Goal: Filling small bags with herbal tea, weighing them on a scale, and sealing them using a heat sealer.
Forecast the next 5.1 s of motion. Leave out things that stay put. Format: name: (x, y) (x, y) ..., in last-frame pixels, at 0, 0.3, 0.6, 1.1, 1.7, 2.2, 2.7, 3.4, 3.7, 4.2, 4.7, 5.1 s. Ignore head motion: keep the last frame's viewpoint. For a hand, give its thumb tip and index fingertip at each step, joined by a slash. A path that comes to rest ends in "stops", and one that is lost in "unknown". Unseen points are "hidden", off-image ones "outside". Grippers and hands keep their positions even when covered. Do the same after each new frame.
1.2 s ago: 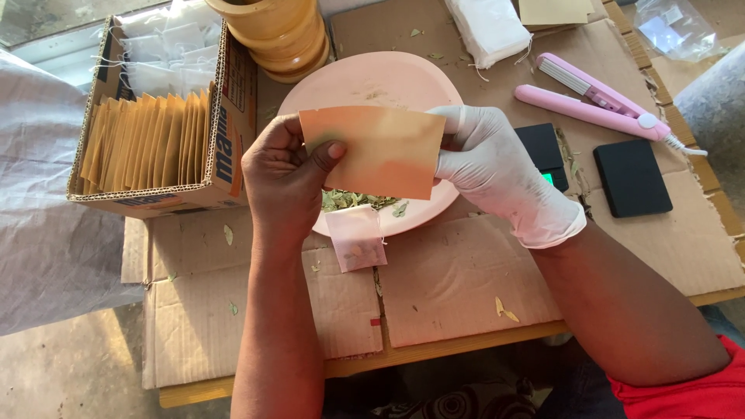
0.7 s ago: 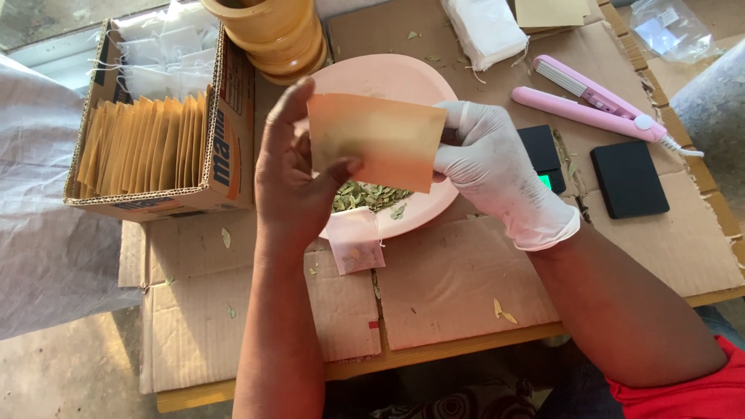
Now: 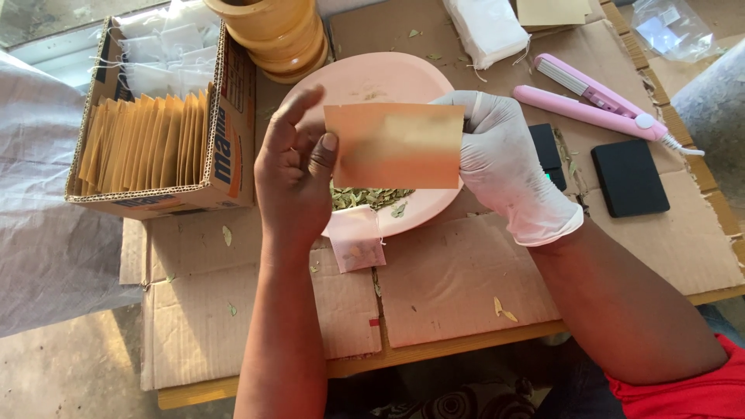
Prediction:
brown kraft paper pouch: (393, 145) (391, 159) (386, 162) (376, 154) (380, 164) (364, 161) (368, 182) (374, 182) (369, 160) (371, 174) (375, 198) (341, 196)
left hand: (332, 135)/(316, 95) (414, 183)/(400, 103) (376, 170)/(389, 112) (385, 168)/(369, 106) (384, 182)/(384, 119) (349, 197)/(368, 114) (365, 202)/(393, 140) (353, 203)/(382, 141) (307, 177)/(345, 141) (349, 196)/(367, 127) (372, 223)/(383, 136) (333, 212)/(350, 153)
right hand: (416, 140)/(412, 121) (420, 152)/(400, 139) (415, 162)/(383, 119) (404, 154)/(406, 152) (425, 196)/(432, 189) (396, 172)/(389, 170) (414, 179)/(393, 188) (412, 191)/(420, 193) (400, 178)/(359, 163) (406, 184)/(389, 187) (398, 202)/(401, 205) (374, 211)/(382, 216)

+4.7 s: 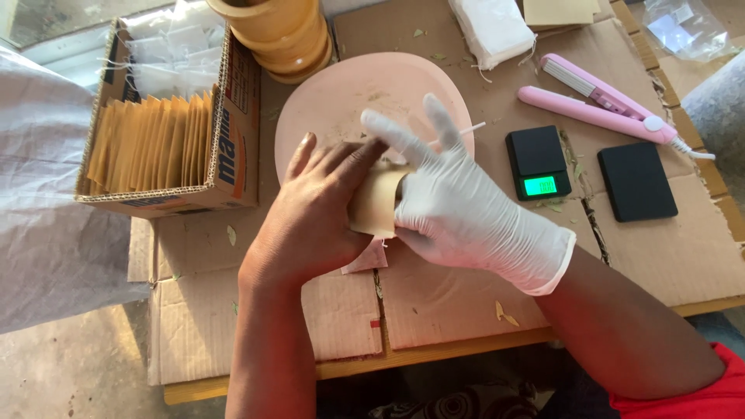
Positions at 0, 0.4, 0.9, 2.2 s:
brown kraft paper pouch: (372, 201) (338, 201) (309, 220) (296, 214)
filled white tea bag: (368, 256) (368, 256) (368, 256) (366, 211)
left hand: (370, 226)/(380, 140) (330, 215)/(347, 158) (312, 232)/(313, 180) (332, 245)/(281, 176)
right hand: (396, 206)/(399, 209) (369, 217)/(378, 221) (372, 204)/(346, 191) (386, 174)/(392, 168)

